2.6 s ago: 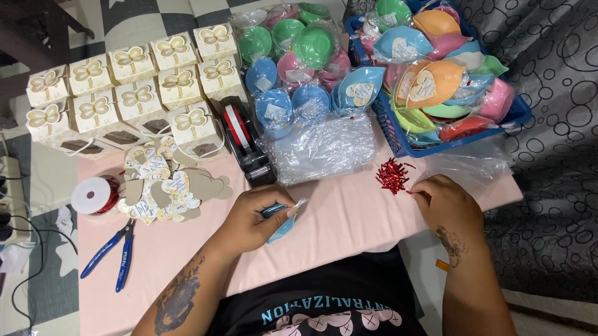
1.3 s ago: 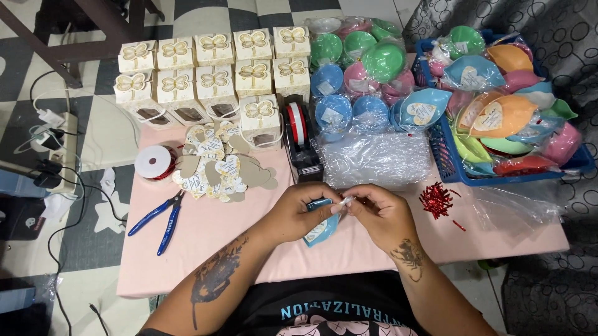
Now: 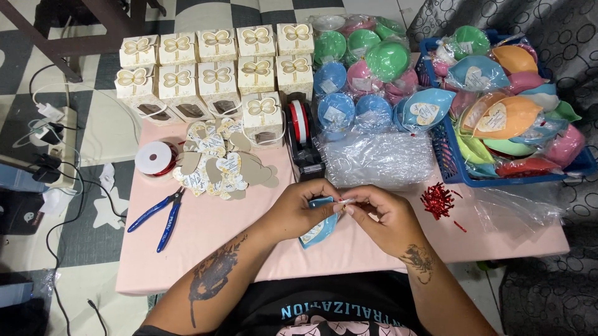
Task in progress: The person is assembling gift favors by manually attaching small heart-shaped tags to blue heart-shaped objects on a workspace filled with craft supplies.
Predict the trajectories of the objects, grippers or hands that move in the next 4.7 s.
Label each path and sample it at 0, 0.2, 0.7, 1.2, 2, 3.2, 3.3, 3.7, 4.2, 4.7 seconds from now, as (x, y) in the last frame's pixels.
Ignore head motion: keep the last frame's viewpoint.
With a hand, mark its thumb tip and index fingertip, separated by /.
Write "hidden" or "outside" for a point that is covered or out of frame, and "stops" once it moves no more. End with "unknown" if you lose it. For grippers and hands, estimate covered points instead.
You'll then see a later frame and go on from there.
bagged blue leaf dish with heart tag: (319, 224) (320, 224) (320, 223) (318, 225) (313, 236) (307, 237) (307, 236) (313, 238) stops
red twist tie: (343, 203) (342, 205) (343, 207) (343, 207) (344, 218) (341, 222) (341, 222) (344, 219) (344, 215) (341, 208)
left hand: (339, 206)/(340, 201) (339, 208)/(341, 204) (338, 206)/(340, 200) (340, 209)/(340, 204) (344, 217)/(344, 210) (338, 217)/(343, 215) (338, 218)/(342, 216) (342, 222)/(344, 216) (344, 226)/(345, 216) (343, 216)/(343, 208)
right hand: (348, 207)/(343, 193) (349, 204)/(345, 196) (348, 205)/(344, 197) (349, 208)/(344, 197) (348, 214)/(342, 209) (344, 213)/(340, 218) (345, 214)/(341, 220) (349, 212)/(343, 216) (350, 214)/(343, 215) (347, 211)/(343, 210)

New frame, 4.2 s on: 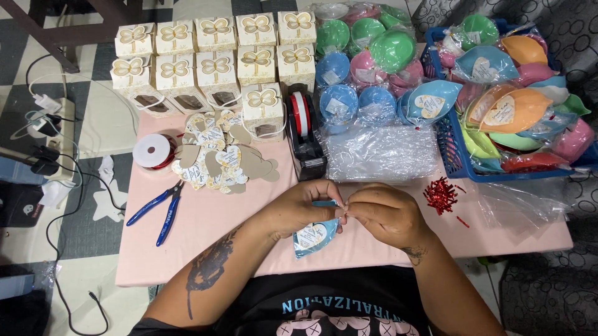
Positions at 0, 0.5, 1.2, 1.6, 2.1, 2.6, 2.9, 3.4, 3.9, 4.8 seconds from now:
bagged blue leaf dish with heart tag: (315, 232) (315, 230) (316, 228) (316, 227) (315, 228) (318, 223) (320, 217) (321, 219) (327, 218) (353, 197)
red twist tie: (345, 210) (342, 202) (345, 202) (344, 202) (343, 203) (341, 202) (341, 199) (342, 198) (348, 198) hidden
left hand: (345, 220)/(346, 211) (344, 210)/(344, 202) (347, 213)/(349, 207) (345, 211)/(348, 205) (345, 213)/(347, 208) (339, 204)/(341, 200) (339, 202)/(343, 200) (338, 204)/(339, 193) (345, 207)/(344, 190) (345, 209)/(345, 175)
right hand: (351, 209)/(344, 210) (348, 205)/(344, 204) (353, 201)/(348, 205) (351, 202)/(346, 201) (348, 205)/(345, 205) (350, 199)/(345, 201) (348, 196)/(344, 196) (350, 198)/(347, 191) (352, 195)/(350, 195) (383, 180)/(380, 196)

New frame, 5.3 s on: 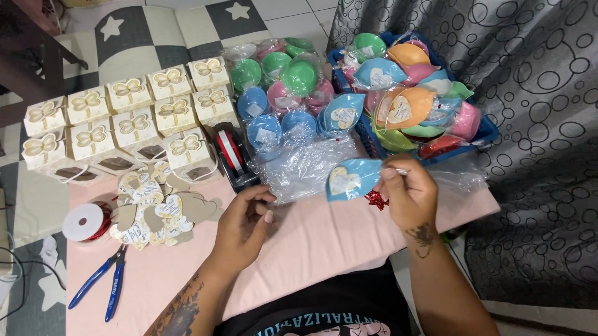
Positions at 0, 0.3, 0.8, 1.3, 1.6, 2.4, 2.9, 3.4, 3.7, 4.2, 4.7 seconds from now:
bagged blue leaf dish with heart tag: (354, 179) (423, 143) (430, 139) (432, 137) (417, 146) stops
white leaf-shaped dish: (436, 85) (436, 85) (436, 85) (436, 85) (436, 85) (436, 85) (436, 85) (436, 85) (436, 85) (436, 85) (424, 87)
left hand: (267, 214)/(267, 189) (273, 215)/(274, 197) (275, 215)/(280, 201) (277, 215)/(281, 204) (277, 215)/(284, 204) (276, 218)/(284, 204) (277, 216)/(285, 206) (278, 218)/(286, 206) (278, 215)/(287, 205) (274, 217)/(283, 206) (272, 218)/(279, 206)
right hand: (392, 166)/(383, 173) (458, 138)/(456, 142) (444, 138)/(458, 119) (457, 125)/(465, 126) (429, 134)/(439, 122) (428, 145)/(430, 122) (396, 142)/(387, 137) (384, 140)/(387, 139) (413, 120)/(406, 112) (439, 87)/(439, 69) (427, 102)/(427, 77)

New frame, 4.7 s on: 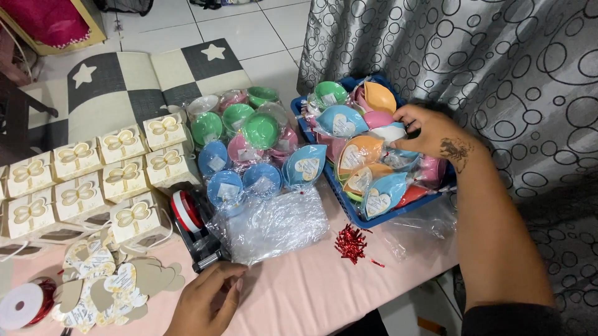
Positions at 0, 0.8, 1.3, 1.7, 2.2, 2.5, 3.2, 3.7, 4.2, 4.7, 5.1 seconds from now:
blue leaf-shaped dish: (395, 127) (404, 129) (411, 130) (421, 124) (227, 300) (215, 294) (243, 306) stops
clear plastic bag: hidden hidden hidden hidden hidden hidden hidden (249, 230) (253, 225) (229, 250) (234, 250)
white leaf-shaped dish: (389, 133) (399, 138) (405, 141) (399, 142) stops
left hand: (235, 286)/(244, 270) (237, 285)/(244, 271) (238, 284)/(245, 271) (240, 288)/(248, 274) (214, 293)/(236, 254) (212, 281)/(223, 257) (198, 288)/(210, 271) (199, 285)/(213, 272) (197, 287)/(211, 276) (206, 292)/(197, 257) (189, 277)/(203, 287)
right hand: (393, 148)/(392, 122) (413, 140)/(405, 123) (432, 125)/(409, 125) (433, 142)/(429, 141) (255, 305)/(254, 316) (263, 278)/(257, 261) (272, 282)/(272, 262) (265, 206)/(274, 195) (269, 201)/(277, 198) (254, 227)/(257, 222) (262, 227)/(264, 227)

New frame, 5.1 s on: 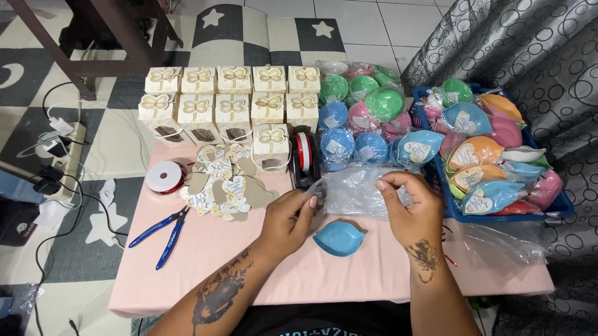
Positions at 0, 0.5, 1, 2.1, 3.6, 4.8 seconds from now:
blue leaf-shaped dish: (339, 238) (339, 238) (339, 238) (339, 237) (327, 206) (336, 208)
clear plastic bag: (351, 190) (336, 190) (335, 195) (297, 186) (320, 200) (334, 206)
left hand: (313, 197)/(318, 210) (307, 192)/(308, 192) (302, 189)/(312, 194) (291, 179)/(309, 172) (321, 198)/(321, 182) (328, 208)/(330, 190)
right hand: (379, 181)/(381, 182) (373, 190)/(368, 180) (364, 212)/(352, 194) (361, 229)/(360, 219) (356, 212)/(355, 204) (368, 213)/(367, 206)

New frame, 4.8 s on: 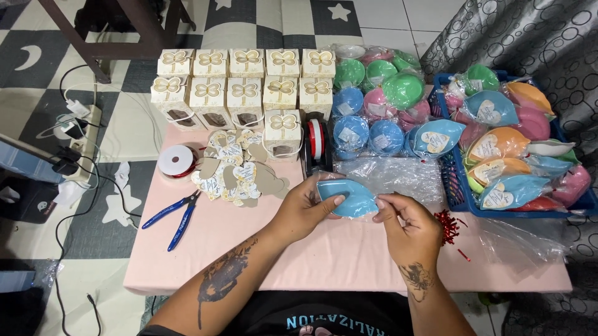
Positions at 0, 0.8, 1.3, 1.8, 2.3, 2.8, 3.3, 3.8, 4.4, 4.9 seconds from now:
blue leaf-shaped dish: (348, 198) (351, 195) (346, 194) (350, 195) (347, 199) (357, 213) (327, 234) stops
clear plastic bag: (346, 196) (352, 195) (348, 194) (351, 196) (349, 200) (357, 216) (329, 234) stops
left hand: (340, 198)/(343, 180) (338, 200)/(339, 175) (341, 204)/(341, 174) (336, 196)/(343, 173) (340, 202)/(344, 179) (336, 197)/(350, 194) (275, 195)/(271, 180) (257, 192)/(251, 175) (251, 191)/(250, 183) (282, 206)/(284, 201)
right hand: (381, 204)/(380, 197) (386, 208)/(389, 203) (377, 211)/(379, 206) (388, 204)/(386, 199) (391, 202)/(387, 201) (399, 204)/(393, 202) (362, 227)/(358, 224) (355, 229)/(354, 225) (356, 228)/(354, 224) (358, 225)/(351, 223)

